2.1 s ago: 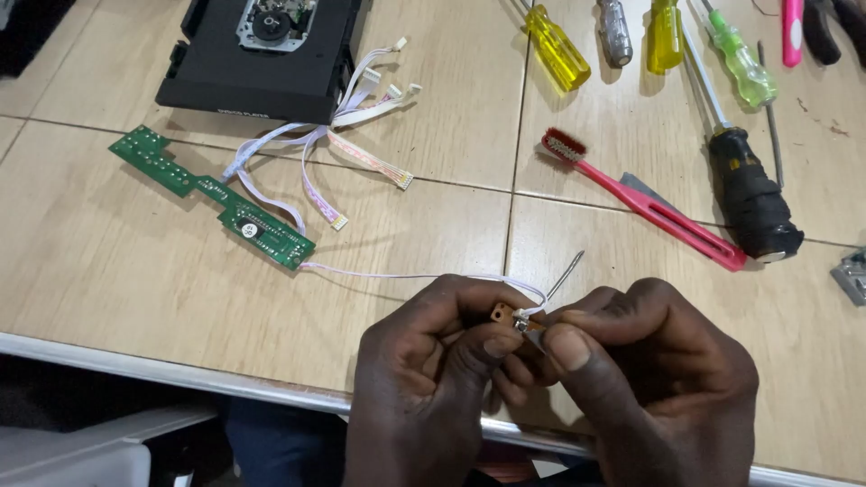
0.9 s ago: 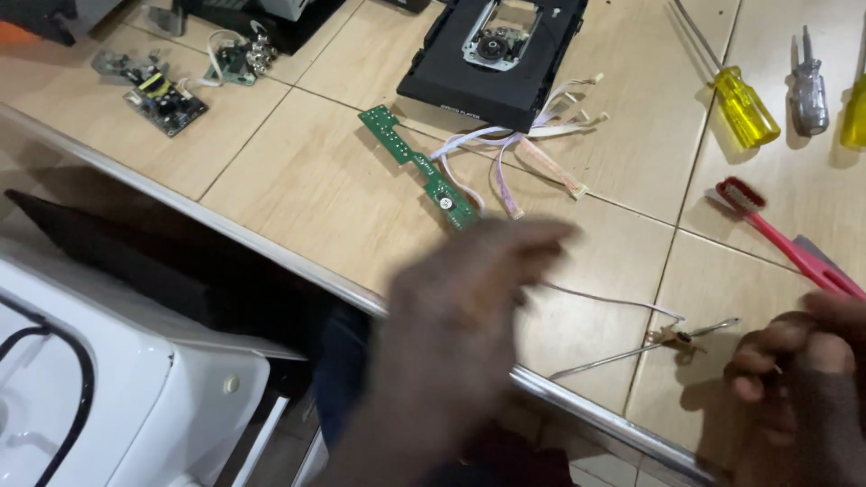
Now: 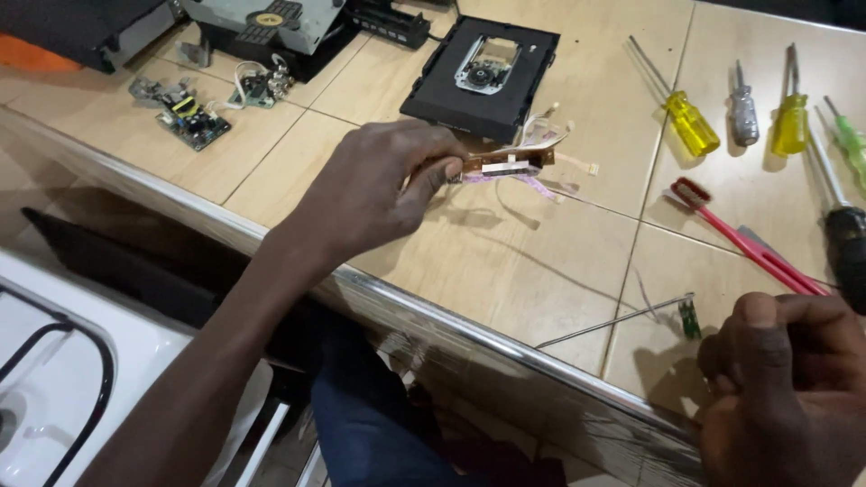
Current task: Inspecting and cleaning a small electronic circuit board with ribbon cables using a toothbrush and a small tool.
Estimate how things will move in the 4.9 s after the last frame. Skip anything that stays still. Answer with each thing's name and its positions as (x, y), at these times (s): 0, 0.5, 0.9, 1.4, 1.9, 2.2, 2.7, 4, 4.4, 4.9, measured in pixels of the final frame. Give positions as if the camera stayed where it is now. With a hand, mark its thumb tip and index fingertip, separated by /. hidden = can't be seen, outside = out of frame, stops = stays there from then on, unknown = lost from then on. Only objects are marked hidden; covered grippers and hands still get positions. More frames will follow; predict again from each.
green and brown circuit board with ribbon cables: (476, 165) (518, 162) (569, 189) (590, 256) (595, 244) (612, 248) (616, 255) (616, 275) (610, 275) (609, 272)
small brown switch board on a wire: (689, 319) (690, 216) (700, 201) (772, 187) (776, 183) (787, 164) stops
pink toothbrush: (744, 243) (744, 243) (744, 243) (732, 223) (737, 195) (746, 187) stops
left hand: (455, 164)/(467, 163) (491, 163)/(506, 192) (542, 197)/(559, 222) (598, 275)/(585, 244) (580, 253)/(589, 230) (594, 263)/(603, 229) (594, 260)/(611, 233) (609, 252)/(627, 247) (607, 247)/(616, 235) (605, 245)/(597, 245)
right hand: (760, 296)/(763, 331) (745, 289)/(755, 325) (748, 297)/(744, 289) (698, 294)/(678, 266) (704, 325)/(708, 310) (718, 278)/(761, 302) (623, 286)/(615, 226) (640, 272)/(646, 279) (631, 276)/(639, 281) (622, 300)/(647, 270)

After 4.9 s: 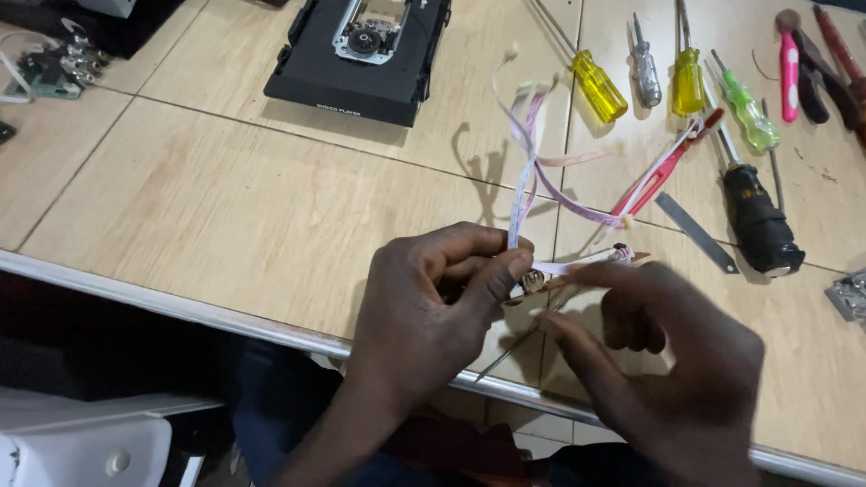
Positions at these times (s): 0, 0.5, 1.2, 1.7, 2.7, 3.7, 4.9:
left hand: (526, 261)/(517, 252) (535, 260)/(528, 255) (543, 256)/(535, 238) (543, 258)/(538, 242) (545, 262)/(542, 244) (541, 268)/(540, 251) (546, 266)/(547, 249)
right hand: (549, 313)/(572, 277) (569, 293)/(572, 273) (569, 286)/(573, 271) (566, 289)/(570, 274) (569, 286)/(570, 276) (570, 297)/(575, 286) (571, 284)/(571, 275)

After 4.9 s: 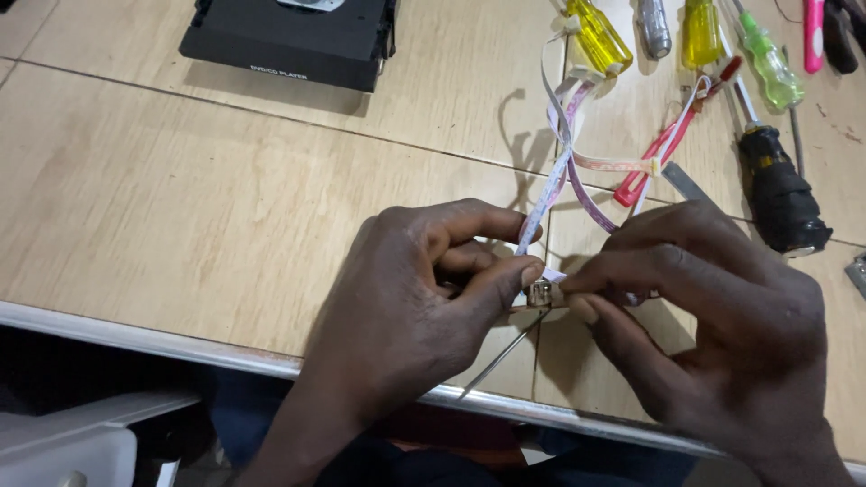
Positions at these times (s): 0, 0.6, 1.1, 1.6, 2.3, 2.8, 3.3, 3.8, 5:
small grey scraper blade: (559, 296) (560, 295) (566, 297) (629, 266) (573, 248) (621, 247) (602, 257) (571, 257) (570, 262)
right hand: (571, 288)/(571, 276) (570, 279)/(576, 270) (584, 280)/(593, 279) (666, 261)/(667, 243) (601, 229)/(567, 254) (657, 219)/(635, 216) (622, 243)/(627, 188) (581, 252)/(586, 198) (577, 251)/(573, 208)

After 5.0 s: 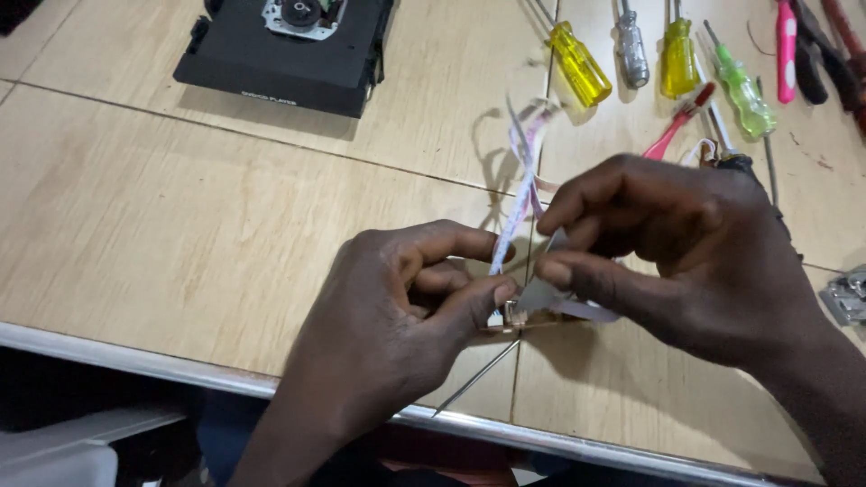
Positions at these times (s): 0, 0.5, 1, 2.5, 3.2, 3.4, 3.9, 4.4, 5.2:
small grey scraper blade: (540, 284) (542, 287) (540, 295) (578, 262) (532, 304) (532, 305) (533, 316) (533, 314) (527, 309)
right hand: (547, 274)/(543, 232) (543, 278)/(541, 236) (539, 286)/(537, 248) (581, 273)/(573, 238) (548, 293)/(535, 291) (546, 297)/(540, 292) (542, 301)/(532, 301) (543, 297)/(535, 300) (540, 296)/(530, 293)

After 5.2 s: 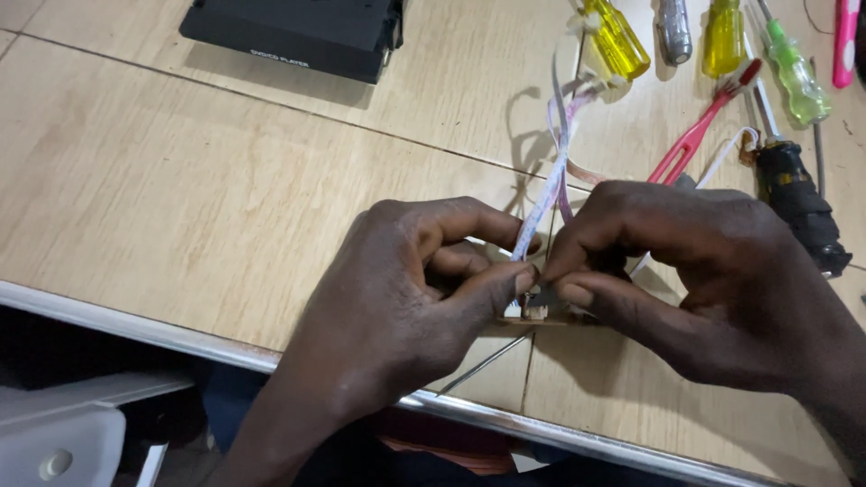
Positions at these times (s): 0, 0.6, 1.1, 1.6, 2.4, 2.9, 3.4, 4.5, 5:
green and brown circuit board with ribbon cables: (536, 315) (533, 317) (532, 318) (532, 319) (536, 316) (536, 315) (537, 312) (499, 265) (506, 267)
small brown switch board on a wire: (748, 149) (748, 149) (748, 149) (748, 149) (748, 149) (748, 149) (748, 149) (715, 166) (767, 184)
small grey scraper blade: (547, 296) (545, 305) (547, 308) (547, 310) (544, 297) (544, 296) (555, 292) (568, 277) hidden
left hand: (537, 277)/(539, 247) (537, 276)/(542, 253) (534, 277)/(538, 248) (535, 277)/(542, 254) (536, 275)/(545, 254) (533, 269)/(540, 253) (538, 271)/(542, 253) (523, 303)/(498, 263) (547, 290)/(508, 260)
right hand: (562, 283)/(550, 279) (558, 293)/(553, 291) (557, 297)/(543, 292) (560, 301)/(548, 295) (558, 282)/(551, 284) (555, 284)/(547, 279) (577, 281)/(567, 290) (585, 269)/(581, 253) (583, 283)/(575, 279)

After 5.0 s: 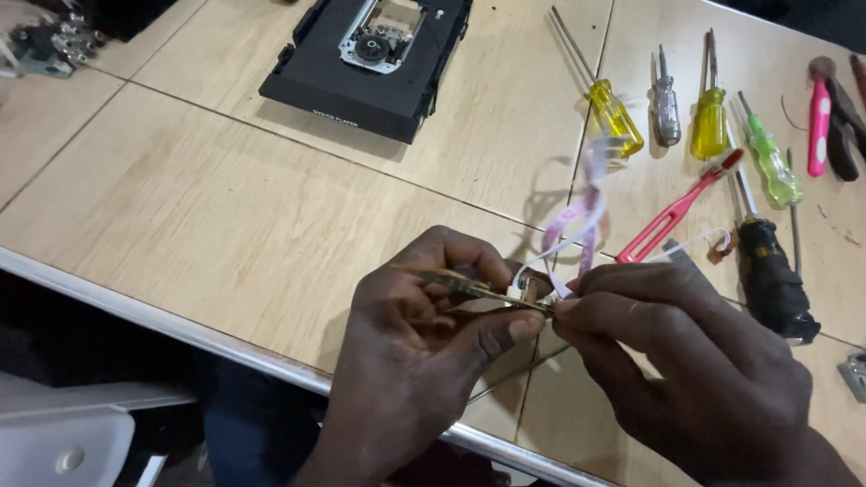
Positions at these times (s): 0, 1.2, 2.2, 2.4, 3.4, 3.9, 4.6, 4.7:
green and brown circuit board with ribbon cables: (507, 298) (503, 322) (506, 333) (501, 334) (500, 353) (507, 355) stops
small brown switch board on a wire: (720, 248) (728, 254) (719, 252) (719, 252) (731, 260) (739, 264) (754, 256) (755, 258)
small grey scraper blade: hidden (555, 315) (554, 329) (545, 337) (549, 339) (553, 345) (553, 345) (558, 340)
left hand: (540, 319)/(510, 292) (527, 316)/(537, 287) (530, 324)/(542, 296) (525, 324)/(542, 298) (539, 338)/(542, 301) (531, 344)/(542, 304) (531, 338)/(545, 306) (533, 331)/(546, 304)
right hand: (570, 315)/(564, 312) (576, 324)/(579, 308) (580, 320)/(587, 313) (571, 330)/(575, 321) (574, 333)/(578, 330) (575, 343)/(580, 336) (577, 342)/(581, 335) (584, 334)/(589, 327)

